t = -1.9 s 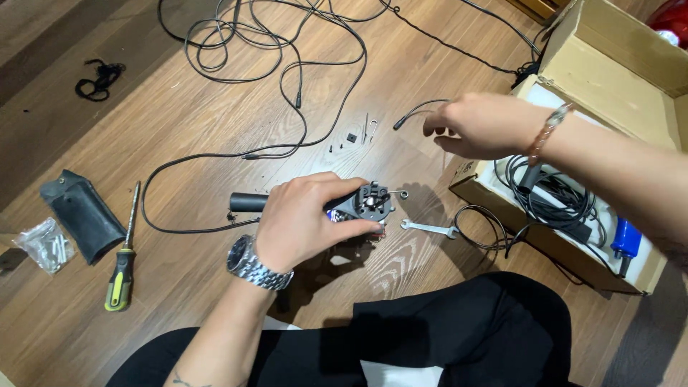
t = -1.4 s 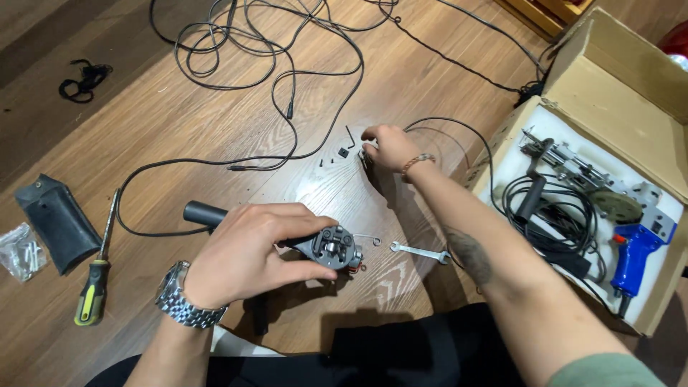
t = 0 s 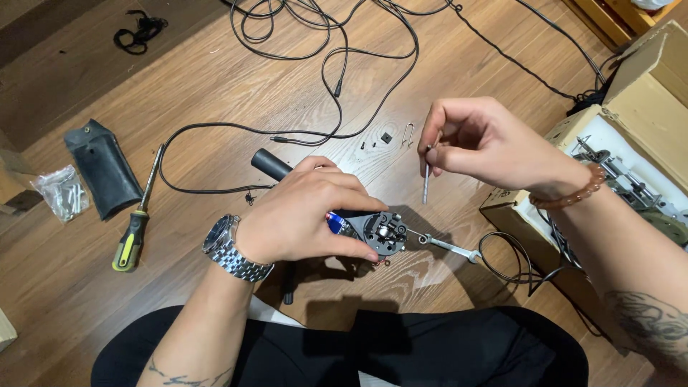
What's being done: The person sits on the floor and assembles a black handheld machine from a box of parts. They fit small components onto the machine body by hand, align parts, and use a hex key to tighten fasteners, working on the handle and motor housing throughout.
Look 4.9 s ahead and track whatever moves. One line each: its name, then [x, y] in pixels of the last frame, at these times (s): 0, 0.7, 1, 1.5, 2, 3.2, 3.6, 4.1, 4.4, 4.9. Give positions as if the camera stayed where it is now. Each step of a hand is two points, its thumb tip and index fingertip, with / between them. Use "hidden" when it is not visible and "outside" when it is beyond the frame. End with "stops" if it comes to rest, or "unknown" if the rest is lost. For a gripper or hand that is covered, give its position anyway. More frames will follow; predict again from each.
black hex key: [426, 181] [396, 202] [399, 188] [391, 209] [388, 210] [379, 197] [376, 199] [370, 198] [370, 196] [377, 200]
left hand: [377, 265]/[389, 216] [375, 263]/[385, 217] [375, 264]/[386, 216] [373, 265]/[384, 216] [373, 264]/[383, 215] [371, 263]/[372, 219] [371, 265]/[376, 217] [371, 261]/[375, 215] [374, 266]/[371, 212] [383, 267]/[363, 231]
right hand: [423, 158]/[430, 156] [412, 188]/[406, 185] [415, 196]/[381, 172] [405, 216]/[391, 204] [406, 214]/[388, 204] [393, 202]/[371, 204] [386, 212]/[379, 213] [376, 214]/[358, 202] [376, 217]/[349, 196] [389, 217]/[366, 198]

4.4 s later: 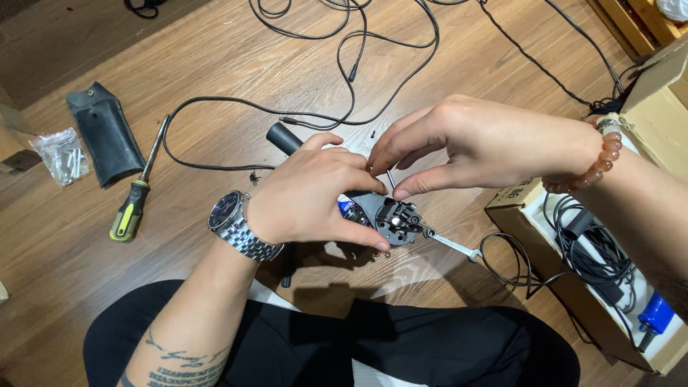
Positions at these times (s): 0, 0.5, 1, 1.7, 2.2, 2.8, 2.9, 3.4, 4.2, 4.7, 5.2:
black and blue handheld machine: [367, 211] [368, 214] [368, 217] [366, 218] [364, 218] [364, 218] [364, 218] [366, 218] [370, 219] [375, 225] [375, 225]
black hex key: [391, 182] [398, 186] [413, 200] [420, 215] [415, 207] [404, 194] [404, 193] [398, 186] [412, 182] [409, 184] [402, 185]
left hand: [387, 254]/[386, 199] [398, 255]/[378, 218] [396, 255]/[403, 207] [395, 256]/[400, 209] [394, 259]/[400, 204] [396, 259]/[397, 207] [395, 259]/[396, 207] [397, 259]/[383, 214] [411, 188]/[413, 192] [422, 193]/[413, 208] [390, 184]/[383, 185]
right hand: [398, 203]/[370, 179] [410, 204]/[387, 183] [412, 214]/[437, 206] [425, 231]/[415, 224] [429, 230]/[426, 206] [433, 189]/[409, 185] [434, 185]/[408, 182] [410, 193]/[397, 180] [427, 170]/[415, 164] [408, 170]/[395, 155] [399, 165]/[394, 157]

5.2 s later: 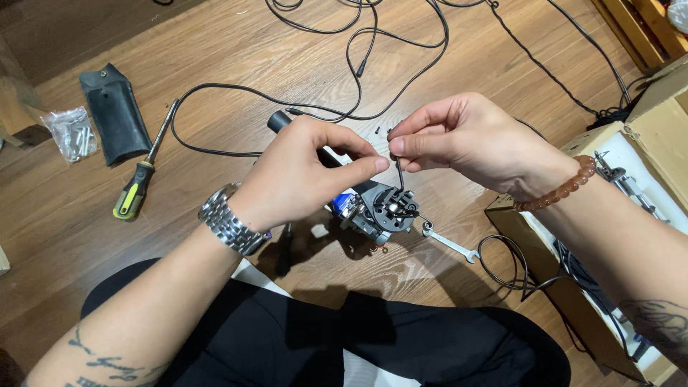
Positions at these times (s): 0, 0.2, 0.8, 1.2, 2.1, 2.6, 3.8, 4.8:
black hex key: [399, 170] [395, 170] [399, 170] [402, 170] [424, 194] [419, 215] [409, 177] [400, 170]
left hand: [386, 164]/[380, 167] [385, 171]/[381, 168] [407, 237]/[401, 181] [404, 237]/[399, 184] [402, 238]/[395, 190] [402, 235]/[395, 188] [400, 238]/[400, 185] [398, 238]/[394, 183]
right hand: [397, 149]/[393, 142] [390, 151]/[388, 146] [401, 152]/[388, 146] [404, 154]/[394, 147] [421, 219]/[453, 204] [414, 225]/[430, 233] [434, 172]/[412, 169] [424, 160]/[399, 160]

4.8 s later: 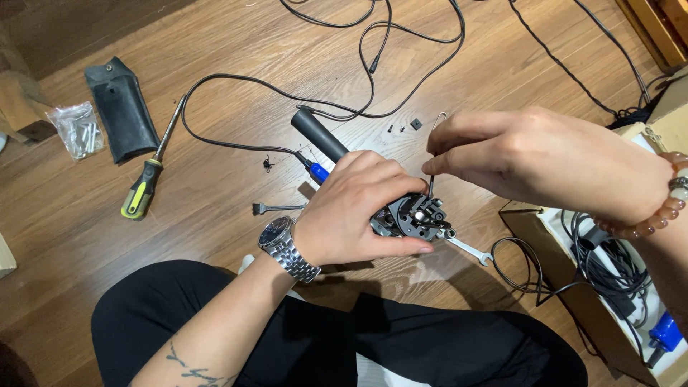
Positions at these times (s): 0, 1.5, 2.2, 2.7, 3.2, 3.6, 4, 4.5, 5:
black hex key: [432, 181] [441, 200] [447, 216] [441, 226] [459, 200] [443, 187] [436, 183] [435, 178] [444, 186]
right hand: [460, 171]/[431, 170] [440, 205]/[464, 190] [461, 246]/[451, 208] [439, 244]/[453, 213] [473, 221]/[475, 210] [464, 190]/[451, 174] [458, 185]/[441, 170] [449, 196]/[439, 176] [447, 199]/[471, 187]

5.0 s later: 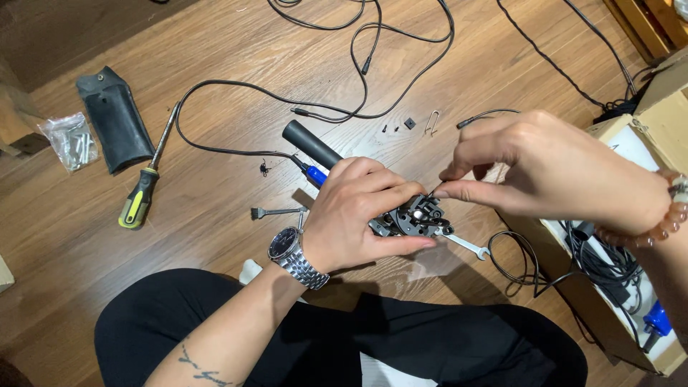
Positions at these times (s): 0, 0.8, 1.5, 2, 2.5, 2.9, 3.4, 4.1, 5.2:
black hex key: [439, 186] [446, 202] [431, 185] [422, 174] [423, 186] [422, 185] [424, 185] [432, 189] [437, 198]
right hand: [442, 199]/[465, 186] [447, 222]/[447, 211] [458, 187]/[435, 180] [439, 180]/[430, 178] [434, 196]/[434, 190] [431, 198]/[424, 196] [429, 196]/[427, 192] [438, 200]/[440, 195] [436, 205]/[471, 214]

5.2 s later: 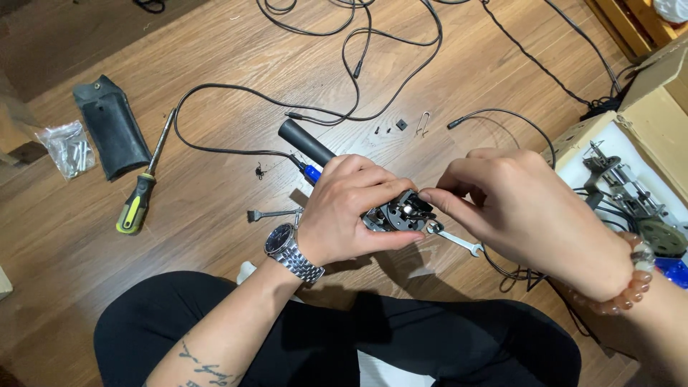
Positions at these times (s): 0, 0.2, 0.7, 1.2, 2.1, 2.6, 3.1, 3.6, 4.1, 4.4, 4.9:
black hex key: [426, 193] [433, 194] [437, 207] [437, 218] [484, 188] [475, 204] [441, 188] [432, 188] [430, 191] [433, 195] [438, 200]
right hand: [425, 200]/[458, 208] [438, 227]/[435, 191] [419, 225]/[446, 224] [421, 226]/[448, 239] [476, 216]/[478, 202] [463, 227]/[473, 206] [450, 201]/[445, 192] [453, 198]/[436, 186] [453, 209]/[436, 194] [441, 205]/[441, 199] [440, 210]/[443, 193]

